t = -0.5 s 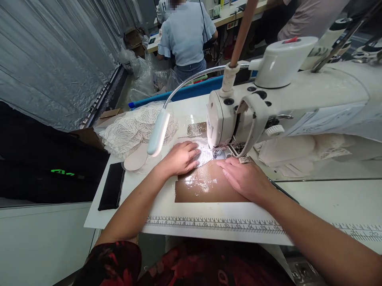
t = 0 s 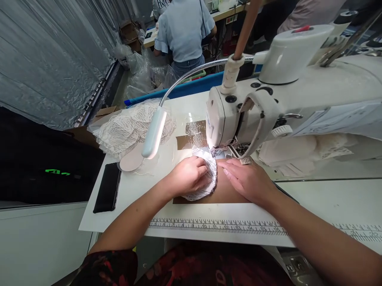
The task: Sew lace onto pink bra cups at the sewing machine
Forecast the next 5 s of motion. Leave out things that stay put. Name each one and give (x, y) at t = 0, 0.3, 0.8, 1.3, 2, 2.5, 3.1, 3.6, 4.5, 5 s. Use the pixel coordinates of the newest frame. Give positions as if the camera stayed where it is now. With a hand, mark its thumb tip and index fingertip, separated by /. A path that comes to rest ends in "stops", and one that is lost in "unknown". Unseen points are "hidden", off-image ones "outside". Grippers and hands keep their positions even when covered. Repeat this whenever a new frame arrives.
pink bra cup with white lace: (195, 166) (198, 175) (198, 171) (196, 162) (195, 157) stops

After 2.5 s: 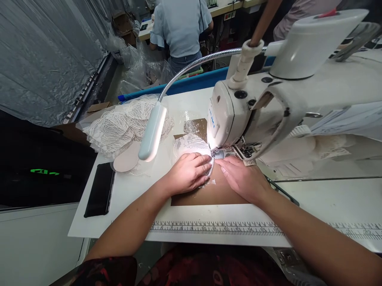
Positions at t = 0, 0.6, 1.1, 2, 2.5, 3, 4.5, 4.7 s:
left hand: (209, 178)/(213, 166) (205, 174)/(212, 166) (205, 169)/(203, 172) (204, 176)/(213, 167) (206, 173)/(211, 166) (205, 175)/(209, 173) (206, 170)/(212, 162) (206, 167)/(212, 158)
right hand: (226, 167)/(216, 163) (228, 171)/(215, 167) (227, 171)/(215, 168) (229, 173)/(217, 168) (228, 167)/(216, 163) (228, 176)/(212, 175) (227, 175)/(215, 172) (228, 171)/(216, 166)

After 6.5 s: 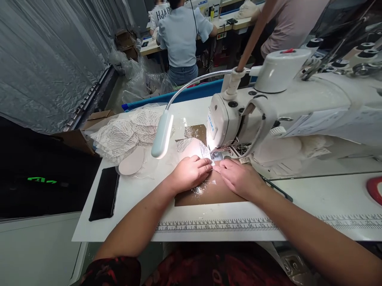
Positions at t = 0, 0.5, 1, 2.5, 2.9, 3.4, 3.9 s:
left hand: (210, 173)/(213, 167) (210, 173)/(212, 167) (209, 164)/(205, 166) (206, 164)/(201, 168) (206, 164)/(201, 169) (205, 163)/(201, 168) (208, 162)/(201, 168)
right hand: (223, 171)/(215, 168) (223, 170)/(215, 169) (226, 166)/(216, 160) (227, 166)/(213, 164) stops

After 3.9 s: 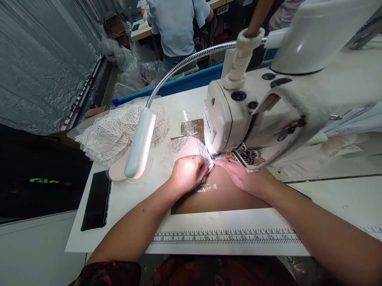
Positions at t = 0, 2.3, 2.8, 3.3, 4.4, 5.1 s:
pink bra cup with white lace: (192, 151) (191, 151) (190, 149) (184, 144) (172, 153) (172, 153)
pink bra cup with white lace: (119, 168) (119, 168) (119, 168) (119, 168) (117, 183) (117, 213)
left hand: (207, 164)/(199, 171) (212, 171)/(209, 166) (212, 168)/(207, 165) (206, 158)/(201, 159) (121, 171)/(121, 170) (123, 203)/(115, 207)

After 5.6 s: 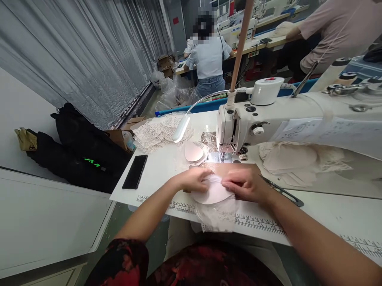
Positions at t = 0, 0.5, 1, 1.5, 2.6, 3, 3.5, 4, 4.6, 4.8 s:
pink bra cup with white lace: (213, 193) (217, 185) (215, 182) (212, 177) (211, 174) (211, 174) (210, 174) (208, 170) stops
left hand: (205, 188)/(215, 179) (211, 168)/(212, 167) (220, 172)/(222, 168) (218, 169)/(222, 160) (221, 168)/(219, 171) (221, 168)/(217, 171) (220, 165)/(216, 168) (219, 166)/(222, 167) (217, 167)/(225, 165) (217, 168)/(225, 164)
right hand: (223, 182)/(228, 190) (225, 178)/(227, 182) (227, 173)/(223, 171) (227, 169)/(225, 165) (229, 167)/(226, 171) (232, 167)/(223, 167) (232, 167)/(224, 166) (234, 167)/(224, 168) (232, 168)/(224, 165) (231, 167)/(224, 165)

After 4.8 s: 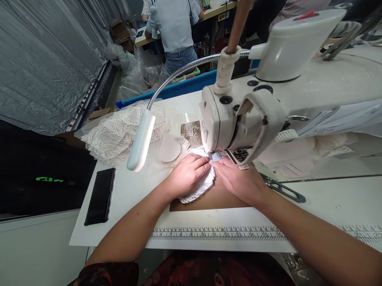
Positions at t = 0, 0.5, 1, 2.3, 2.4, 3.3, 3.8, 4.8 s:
pink bra cup with white lace: (196, 176) (194, 169) (191, 162) stops
left hand: (206, 173)/(215, 166) (205, 173)/(213, 164) (204, 171)/(208, 158) (202, 175)/(204, 170) (203, 180)/(209, 168) (200, 177)/(207, 166) (202, 182)/(208, 175) (202, 185)/(211, 180)
right hand: (221, 167)/(212, 165) (223, 170)/(213, 168) (225, 169)/(211, 163) (228, 174)/(211, 170) (227, 175)/(212, 170) (229, 173)/(213, 168) (227, 184)/(211, 182) (226, 184)/(214, 184)

